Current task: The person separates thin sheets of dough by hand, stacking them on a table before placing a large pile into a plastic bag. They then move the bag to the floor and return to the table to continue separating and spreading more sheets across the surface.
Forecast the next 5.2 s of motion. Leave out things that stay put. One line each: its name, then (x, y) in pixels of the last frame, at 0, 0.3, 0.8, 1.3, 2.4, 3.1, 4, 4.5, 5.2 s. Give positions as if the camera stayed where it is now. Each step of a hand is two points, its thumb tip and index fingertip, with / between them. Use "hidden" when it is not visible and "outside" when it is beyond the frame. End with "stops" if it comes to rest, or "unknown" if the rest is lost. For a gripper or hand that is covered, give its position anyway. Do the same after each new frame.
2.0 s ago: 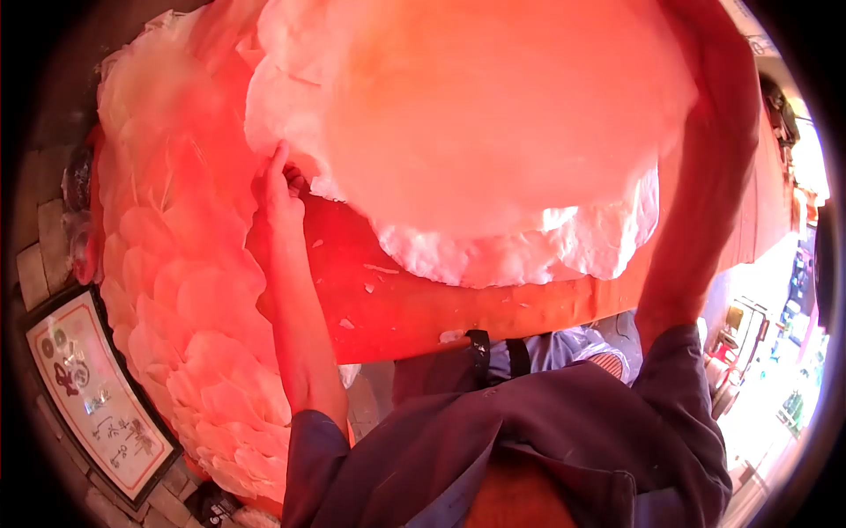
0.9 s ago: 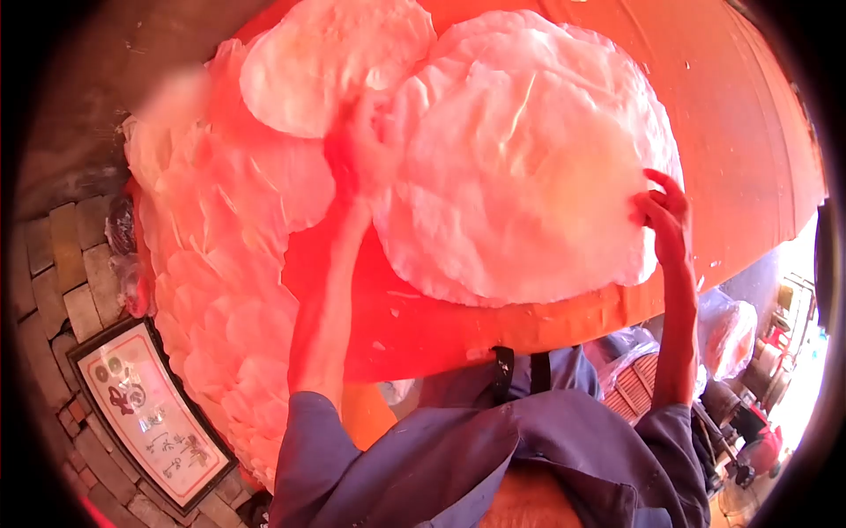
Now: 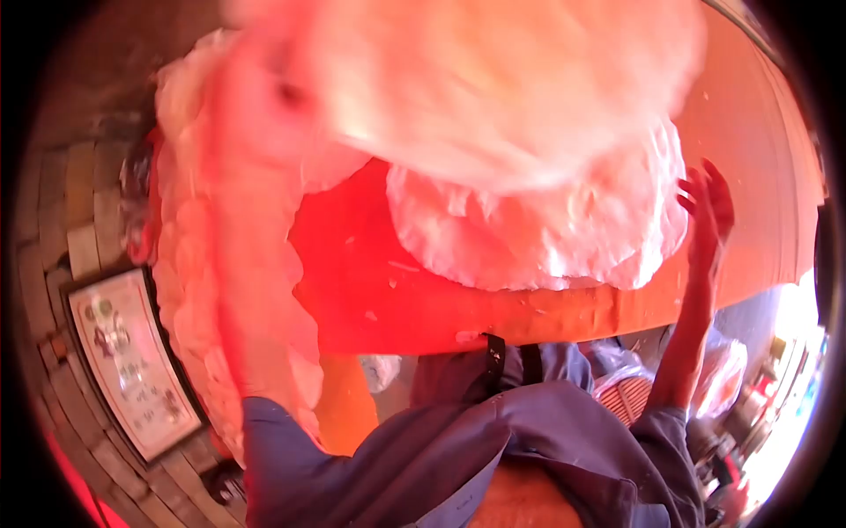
thin round dough sheet: (489, 79) (531, 161) (531, 161) (531, 161) (531, 161) hidden hidden hidden hidden
thin round dough sheet: hidden hidden (262, 327) (248, 325) (265, 257) (649, 180) hidden hidden hidden
thin round dough sheet: hidden hidden (261, 367) (256, 369) (233, 389) (328, 267) (442, 176) stops
thin round dough sheet: hidden hidden hidden hidden hidden hidden (254, 240) (215, 268) hidden
thin round dough sheet: hidden hidden hidden hidden hidden hidden (235, 196) (262, 185) (251, 246)
left hand: (284, 32)/(317, 26) (398, 302)/(399, 297) (308, 371)/(284, 369) (273, 377)/(254, 380) (234, 411)/(235, 416) (112, 308)/(107, 280) (291, 292)/(273, 280) (230, 312)/(233, 305) (299, 302)/(282, 286)
right hand: (700, 175)/(703, 161) (675, 154)/(677, 136) (281, 332)/(276, 322) (259, 318)/(254, 308) (259, 204)/(258, 199) (560, 244)/(552, 212) (274, 203)/(281, 194) (306, 166)/(317, 160) (276, 179)/(278, 154)

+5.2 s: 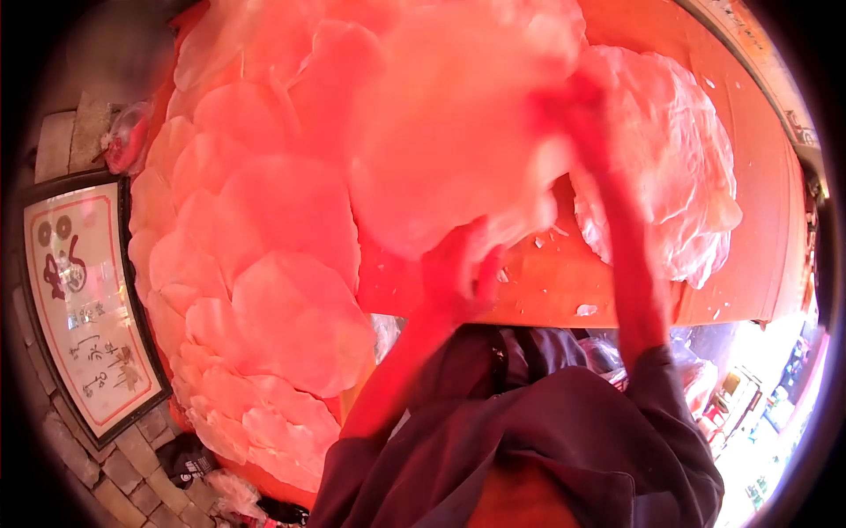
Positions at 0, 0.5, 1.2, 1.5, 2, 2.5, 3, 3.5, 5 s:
thin round dough sheet: (449, 139) (559, 130) (655, 136) (655, 136) (655, 136) (655, 136) (655, 136) hidden hidden
bunch of thin dough sheets: hidden (352, 66) (396, 80) (405, 87) (393, 78) (459, 142) (386, 132) (732, 167) (648, 198)
left hand: (496, 241)/(482, 212) (382, 129)/(367, 107) (445, 49)/(446, 35) (496, 217)/(498, 210) (492, 159)/(505, 155) (427, 223)/(437, 217) (427, 180)/(418, 164) (766, 278)/(774, 243) (492, 272)/(483, 262)
right hand: (545, 75)/(550, 51) (760, 115)/(755, 82) (530, 90)/(515, 101) (528, 101)/(522, 110) (482, 59)/(483, 64) (566, 197)/(563, 202) (521, 123)/(526, 82) (766, 233)/(749, 213) (673, 244)/(674, 235)

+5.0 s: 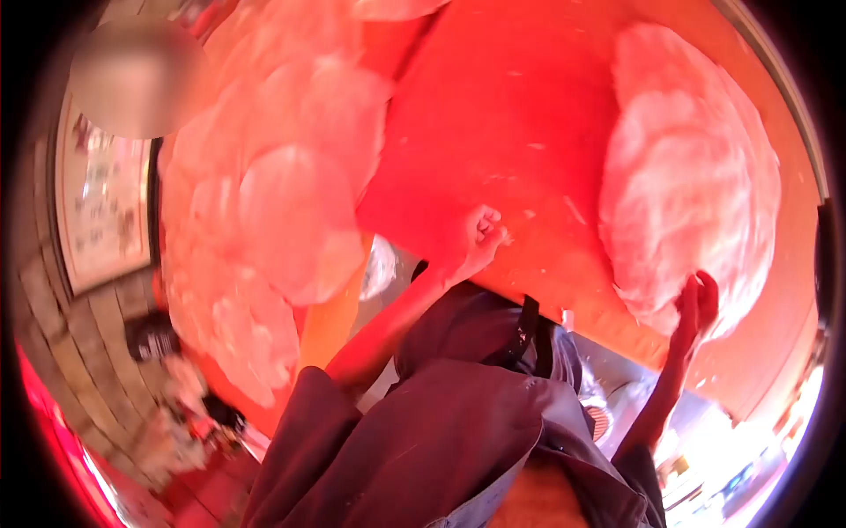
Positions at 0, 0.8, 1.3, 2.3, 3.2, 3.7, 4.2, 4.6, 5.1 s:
thin round dough sheet: (301, 224) (266, 239) (169, 242) (261, 133) hidden hidden hidden hidden hidden
thin round dough sheet: hidden (255, 328) (225, 295) (310, 190) hidden hidden hidden (683, 184) (683, 184)
left hand: (499, 229)/(494, 216) (245, 291)/(228, 293) (221, 317)/(215, 308) (284, 214)/(274, 199) unknown
right hand: (690, 278)/(695, 271) (313, 191)/(322, 184) (139, 166)/(149, 151) (338, 108)/(346, 107) unknown

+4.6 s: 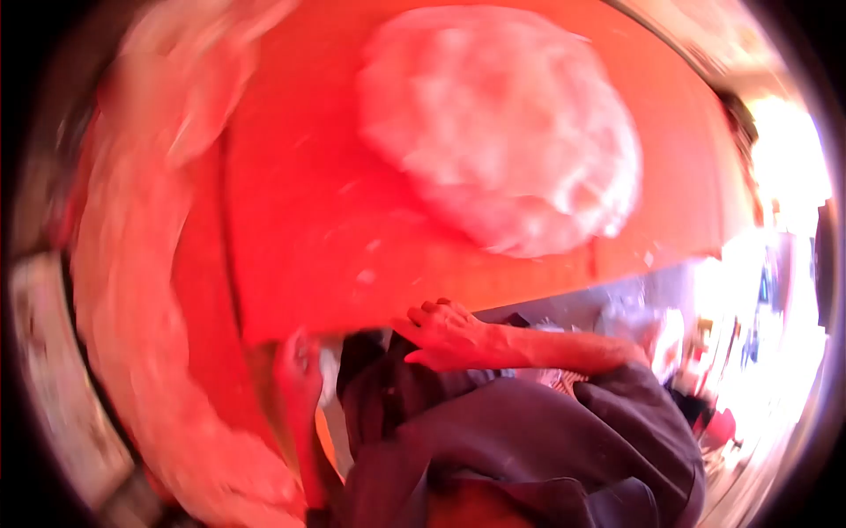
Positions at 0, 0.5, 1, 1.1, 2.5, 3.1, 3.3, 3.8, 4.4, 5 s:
thin round dough sheet: hidden (232, 469) (220, 468) (203, 465) (154, 440) (207, 332) (319, 175) (514, 142) hidden hidden
thin round dough sheet: (266, 520) (266, 520) (266, 520) (266, 522) (198, 473) (202, 475) (185, 462) (194, 211) (483, 120) (483, 120)
left hand: (315, 346)/(305, 331) (273, 470)/(264, 468) (238, 495)/(232, 507) (230, 490)/(222, 500) (165, 489)/(157, 483) (163, 482)/(156, 472) (141, 460)/(139, 445) (45, 178)/(81, 134) (217, 292)/(219, 277) (193, 475)/(188, 479)
right hand: (414, 353)/(396, 314) (235, 442)/(238, 433) (198, 463)/(200, 458) (173, 467)/(172, 460) (161, 444)/(164, 439) (175, 317)/(181, 307) (171, 98)/(198, 92) (439, 260)/(452, 229) (392, 296)/(397, 260) (247, 402)/(223, 386)

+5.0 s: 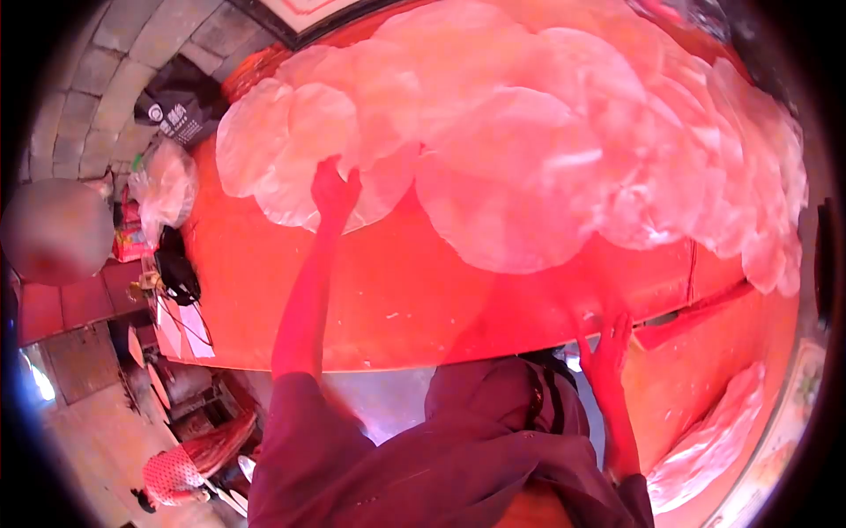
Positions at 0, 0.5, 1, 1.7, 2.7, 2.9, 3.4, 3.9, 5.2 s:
bunch of thin dough sheets: (315, 148) (329, 164) (310, 150) (332, 167) (336, 178) (347, 204) (295, 135) (810, 284) (747, 402)
thin round dough sheet: (377, 99) (377, 99) (382, 105) (382, 101) (356, 70) (324, 117) hidden hidden hidden
left hand: (358, 168)/(342, 155) (286, 133)/(276, 136) (366, 181)/(356, 165) (385, 237)/(370, 232) (361, 265)/(347, 263) (353, 272)/(340, 270) (290, 172)/(284, 161) unknown
right hand: (585, 333)/(609, 309) (532, 260)/(540, 249) (413, 117)/(419, 127) (417, 108)/(432, 110) outside (379, 33)/(388, 35) (361, 106)/(383, 98) unknown

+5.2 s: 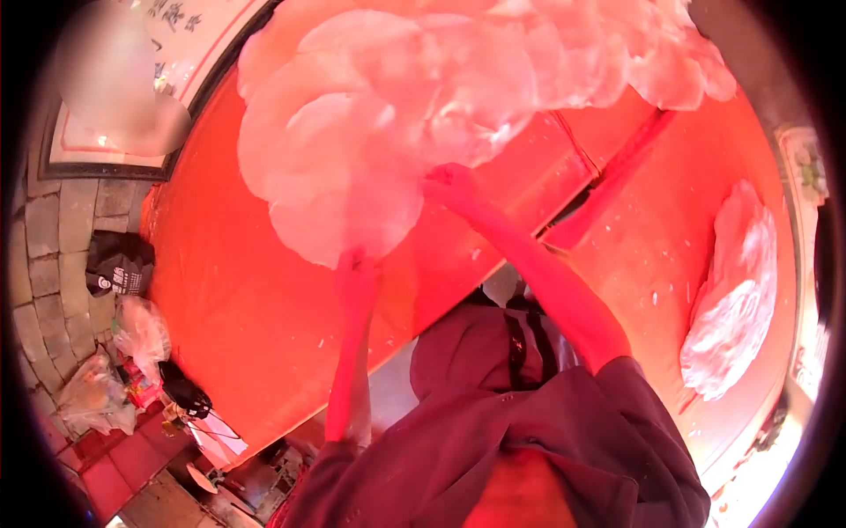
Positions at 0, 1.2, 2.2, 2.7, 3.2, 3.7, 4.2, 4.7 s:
thin round dough sheet: (346, 178) (371, 80) (447, 101) (552, 88) (595, 126) (669, 151) (776, 294) (746, 343)
thin round dough sheet: (291, 132) (277, 136) (297, 155) (228, 66) outside hidden hidden hidden
thin round dough sheet: (278, 53) (278, 53) (278, 53) (278, 53) (278, 53) (339, 7) (401, 142) (799, 302)
left hand: (364, 253)/(367, 251) (265, 193)/(268, 198) (228, 219)/(241, 214) (164, 56)/(176, 42) (329, 54)/(304, 33) (319, 39)/(317, 32) (419, 102)/(425, 86) unknown
right hand: (435, 193)/(444, 198) (384, 16)/(393, 21) (508, 65)/(524, 65) (621, 88)/(626, 91) (660, 139)/(662, 140) (742, 169)/(755, 165) (770, 304)/(777, 307) (692, 313)/(709, 306)

